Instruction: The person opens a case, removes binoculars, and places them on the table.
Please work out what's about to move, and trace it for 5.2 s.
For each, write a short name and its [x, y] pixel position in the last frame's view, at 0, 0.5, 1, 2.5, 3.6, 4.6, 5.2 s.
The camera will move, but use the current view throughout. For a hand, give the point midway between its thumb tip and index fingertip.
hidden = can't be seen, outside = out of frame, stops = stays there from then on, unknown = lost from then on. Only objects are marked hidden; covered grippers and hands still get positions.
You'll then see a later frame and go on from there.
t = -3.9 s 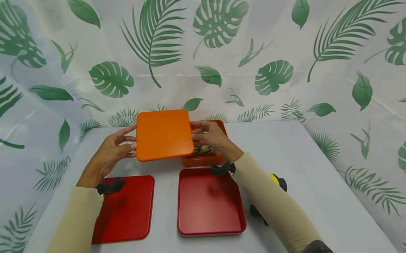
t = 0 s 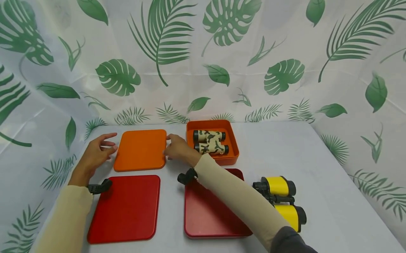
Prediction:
left hand: [125, 139] [140, 126] [166, 123] [205, 136] [209, 141] [210, 141] [210, 136]
right hand: [172, 146] [173, 137] [185, 128] [222, 134] [223, 141] [221, 141] [224, 137]

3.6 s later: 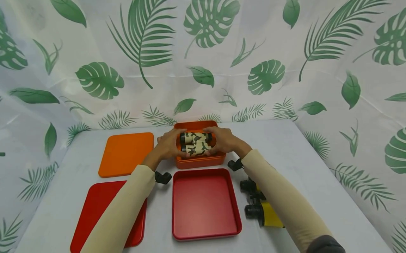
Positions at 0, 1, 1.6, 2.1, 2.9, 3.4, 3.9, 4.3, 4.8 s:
camouflage binoculars: [196, 143] [196, 142] [197, 138] [204, 136] [223, 135] [237, 136] [245, 138] [247, 140] [249, 142]
left hand: [196, 142] [197, 142] [197, 137] [204, 135] [223, 134] [235, 135] [244, 136] [246, 138] [248, 141]
right hand: [210, 141] [209, 142] [210, 138] [218, 136] [237, 136] [250, 137] [258, 139] [260, 141] [262, 143]

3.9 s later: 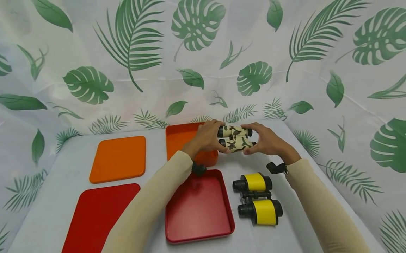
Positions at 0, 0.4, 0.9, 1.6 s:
camouflage binoculars: [235, 138] [238, 141] [240, 142] [240, 146]
left hand: [234, 136] [237, 139] [239, 141] [238, 145]

